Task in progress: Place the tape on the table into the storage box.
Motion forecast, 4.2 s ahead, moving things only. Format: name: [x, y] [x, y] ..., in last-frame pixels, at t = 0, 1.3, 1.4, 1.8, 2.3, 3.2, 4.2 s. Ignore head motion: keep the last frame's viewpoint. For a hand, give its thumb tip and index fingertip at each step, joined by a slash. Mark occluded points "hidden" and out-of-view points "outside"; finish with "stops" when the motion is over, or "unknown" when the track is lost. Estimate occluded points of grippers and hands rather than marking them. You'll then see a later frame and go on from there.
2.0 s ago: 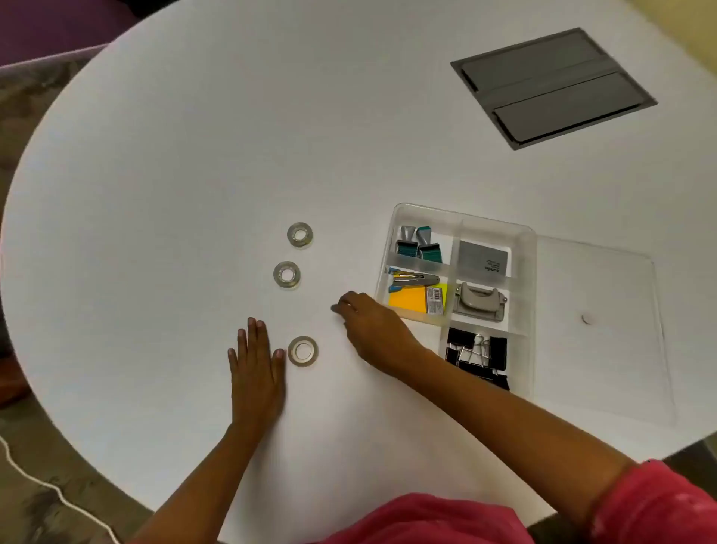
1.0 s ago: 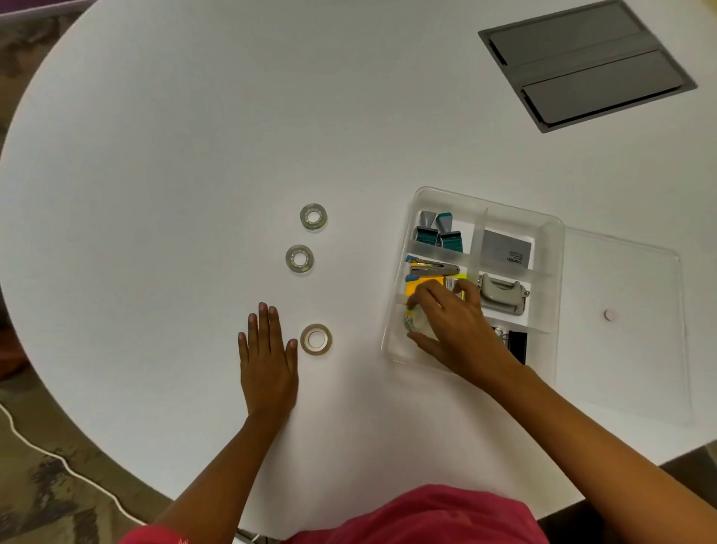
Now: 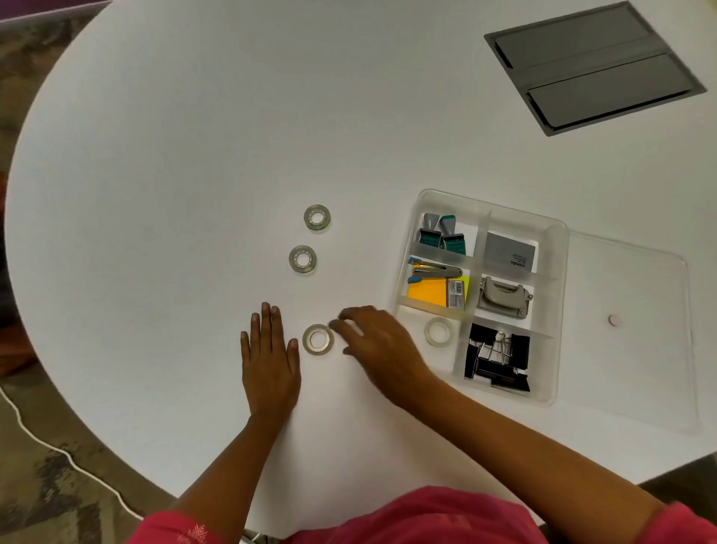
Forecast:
yellowish tape roll: [318, 339] [408, 321] stops
clear tape roll: [303, 259] [303, 259] [303, 259] [303, 259] [314, 268] [439, 346] [443, 356]
right hand: [355, 348]/[341, 324] [419, 340]/[418, 317] [422, 341]/[418, 320] [337, 286]/[315, 251] [319, 289]/[303, 269] [435, 378]/[450, 346] [313, 237]/[291, 220]

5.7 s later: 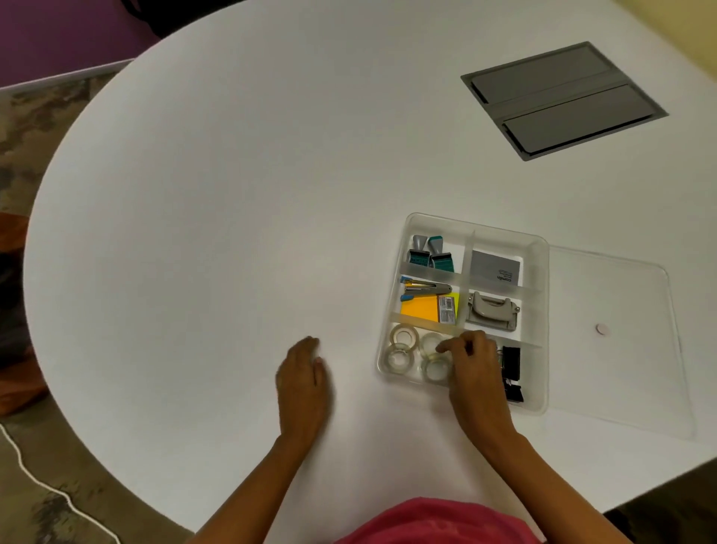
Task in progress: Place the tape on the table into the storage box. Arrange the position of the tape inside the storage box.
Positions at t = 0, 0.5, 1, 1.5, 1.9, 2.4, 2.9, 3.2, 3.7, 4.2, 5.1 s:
clear tape roll: [438, 369] [433, 366] [429, 342] [434, 345] [435, 343] [434, 344] hidden hidden hidden hidden [434, 343]
clear tape roll: [399, 359] [399, 359] [399, 359] [399, 359] [399, 359] [399, 359] [397, 360] [402, 337] [401, 335] [405, 337] [409, 338]
left hand: [316, 360]/[316, 340] [376, 355]/[380, 350] [379, 355]/[379, 352] [381, 354]/[379, 352] [379, 353]/[378, 353] [378, 352]/[376, 353] [379, 353]/[376, 353] [374, 356]/[375, 354] stops
right hand: [460, 379]/[447, 351] [456, 403]/[449, 379] [450, 353]/[438, 341] [442, 356]/[446, 343] [439, 364]/[454, 349] [437, 362]/[449, 342] [421, 374]/[409, 365] [428, 360]/[418, 348] [420, 348]/[419, 344] [421, 347]/[422, 339] [441, 350]/[456, 342]

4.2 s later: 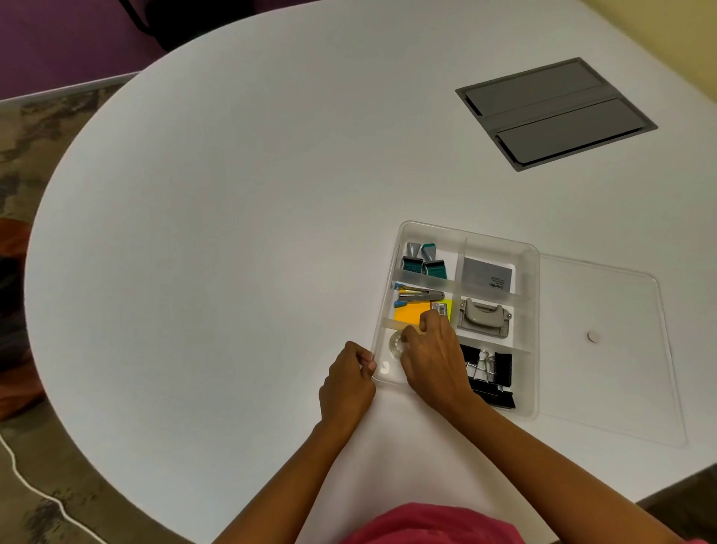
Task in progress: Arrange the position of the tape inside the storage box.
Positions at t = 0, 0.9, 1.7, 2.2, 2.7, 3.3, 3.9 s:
right hand: [415, 353]/[416, 345] [435, 356]/[449, 349] [419, 378]/[437, 351] [409, 367]/[412, 352] [430, 363]/[434, 337] [544, 429]/[551, 406] [537, 449]/[544, 436]

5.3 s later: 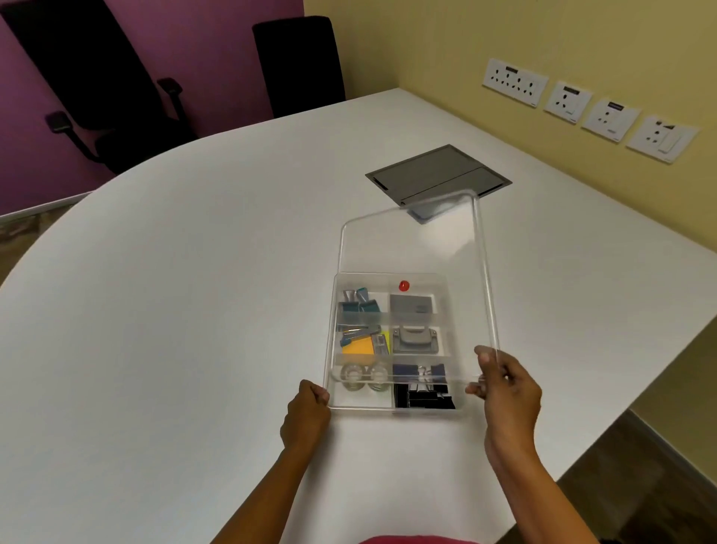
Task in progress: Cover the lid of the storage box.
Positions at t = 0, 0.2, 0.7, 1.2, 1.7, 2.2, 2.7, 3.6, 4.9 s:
clear plastic box lid: [408, 288] [400, 327] [396, 343] [391, 341] [392, 339] [392, 339] [391, 344] [391, 361] [392, 342]
left hand: [315, 403]/[323, 398] [323, 402]/[319, 399] [328, 396]/[327, 394] [325, 401]/[324, 396] [319, 394]/[327, 406] [329, 399]/[326, 403] [336, 324]/[330, 336] [342, 269]/[333, 284] [350, 337]/[331, 314]
right hand: [484, 355]/[478, 347] [470, 383]/[466, 380] [458, 392]/[471, 392] [462, 392]/[464, 398] [460, 394]/[463, 406] [461, 398]/[463, 404] [448, 318]/[454, 330] [433, 266]/[437, 286] [436, 331]/[454, 320]

